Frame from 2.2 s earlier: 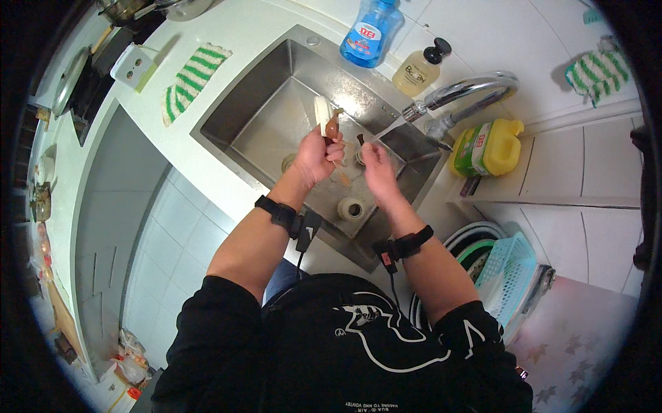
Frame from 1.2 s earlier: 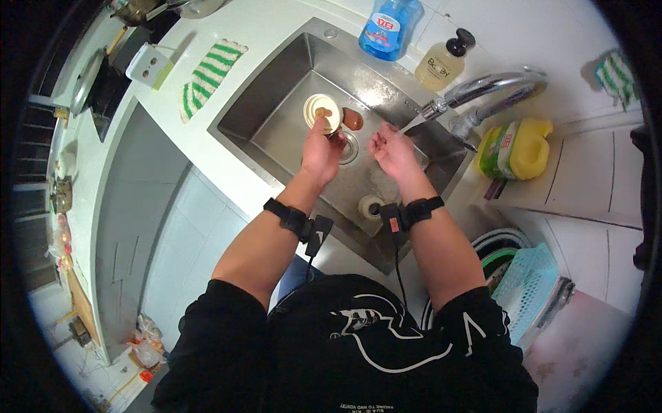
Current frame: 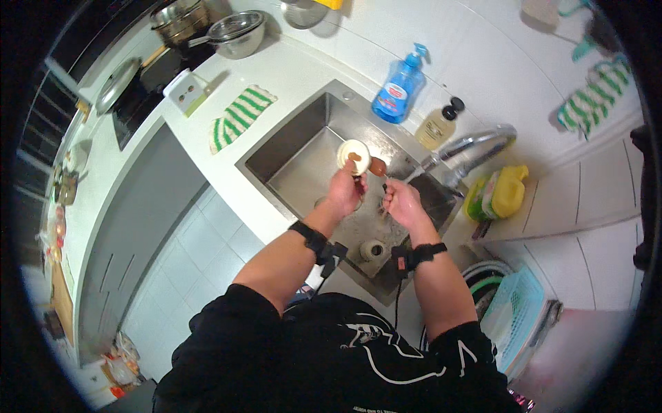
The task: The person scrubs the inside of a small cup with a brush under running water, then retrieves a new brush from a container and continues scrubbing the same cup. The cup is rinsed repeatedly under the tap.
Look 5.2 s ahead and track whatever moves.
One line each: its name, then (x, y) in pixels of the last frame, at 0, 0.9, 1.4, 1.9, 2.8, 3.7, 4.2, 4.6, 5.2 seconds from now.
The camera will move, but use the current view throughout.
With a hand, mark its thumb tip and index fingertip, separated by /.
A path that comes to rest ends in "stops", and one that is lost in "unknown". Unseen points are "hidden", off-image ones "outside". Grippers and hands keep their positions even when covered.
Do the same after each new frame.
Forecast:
cream cup lid with brown cap: (354, 157) (375, 159) (381, 156) (359, 147) (363, 166) (375, 160) (388, 165) (393, 159) (374, 145)
left hand: (352, 161)/(361, 167) (373, 163)/(382, 165) (376, 159)/(388, 166) (357, 149)/(369, 160) (355, 164)/(366, 174) (377, 169)/(381, 171) (385, 169)/(385, 175) (386, 161)/(385, 167) (367, 148)/(370, 151)
right hand: (395, 175)/(390, 184) (393, 176)/(385, 190) (394, 183)/(389, 192) (390, 191)/(386, 205) (395, 172)/(393, 177) (398, 176)/(391, 188) (391, 193)/(388, 198) (401, 186)/(396, 194) (389, 196)/(386, 208)

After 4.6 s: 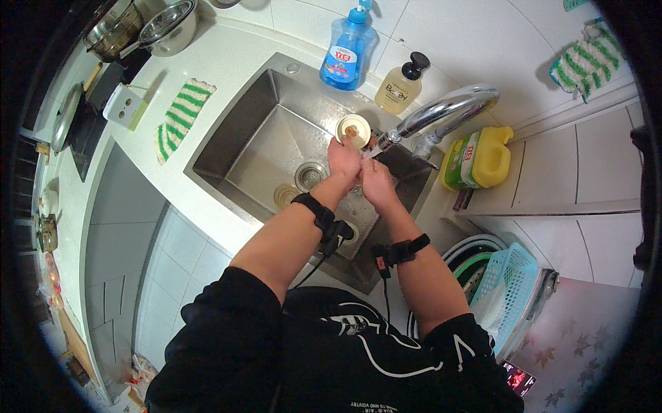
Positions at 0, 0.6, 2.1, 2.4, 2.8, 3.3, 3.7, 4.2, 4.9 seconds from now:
cream cup lid with brown cap: (353, 131) (327, 119) (275, 115) (259, 110) hidden hidden hidden hidden hidden
left hand: (345, 135)/(346, 141) (320, 125)/(324, 126) (262, 115)/(269, 118) (247, 110)/(259, 115) (231, 98)/(245, 104) (231, 90)/(245, 95) (231, 92)/(244, 97) (238, 91)/(250, 94) (236, 101)/(248, 105)
right hand: (365, 161)/(362, 170) (352, 176)/(351, 189) (332, 149)/(337, 131) (178, 72)/(182, 62) (114, 102)/(108, 95) (121, 104)/(118, 96) (120, 108)/(115, 101) (125, 120)/(122, 107) (128, 102)/(138, 91)

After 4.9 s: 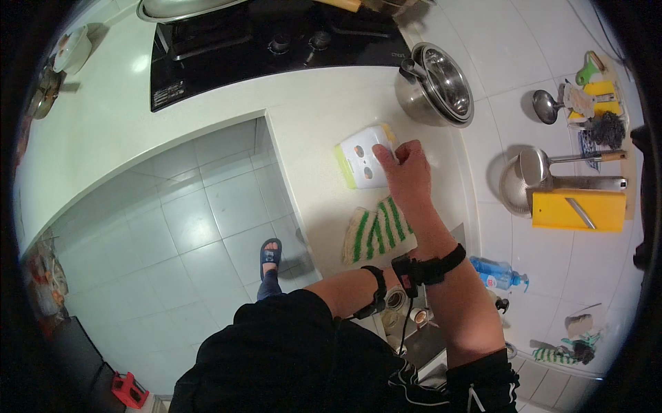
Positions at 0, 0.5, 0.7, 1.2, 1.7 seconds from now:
left hand: (429, 250)/(424, 248) (429, 253)/(425, 249) (429, 254)/(425, 250) (431, 262)/(427, 257) (427, 264)/(423, 259)
right hand: (373, 152)/(393, 156) (374, 158)/(395, 158) (379, 158)/(399, 161) (389, 160)/(399, 151) (385, 159)/(395, 156)

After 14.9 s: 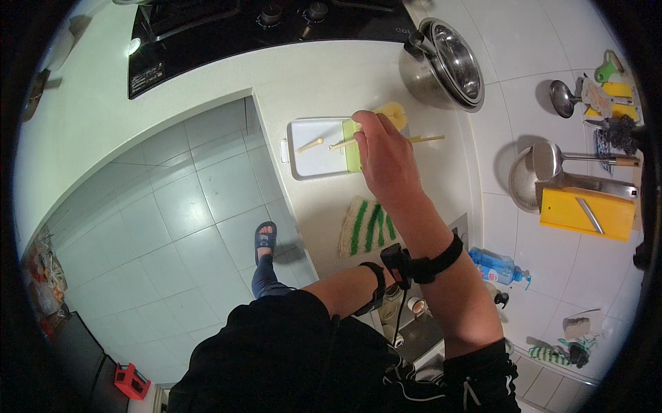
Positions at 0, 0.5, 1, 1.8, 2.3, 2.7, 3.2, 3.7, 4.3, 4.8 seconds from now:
cream cup lid with brown cap: hidden hidden hidden hidden hidden (433, 257) (431, 253) (432, 278) (432, 280) (437, 291)
thin brush with pale green tip: (422, 138) (422, 138) (427, 138) (434, 137) (437, 138) (418, 141) (466, 282) (453, 323) (449, 348) (441, 340)
right hand: (359, 133)/(361, 120) (352, 131)/(360, 124) (397, 126)/(404, 122) (390, 138)/(392, 130) (393, 144)/(397, 138) (450, 146)/(452, 142) (510, 283)/(511, 280) (470, 322)/(478, 319) (470, 335)/(474, 328) (444, 331)/(449, 323)

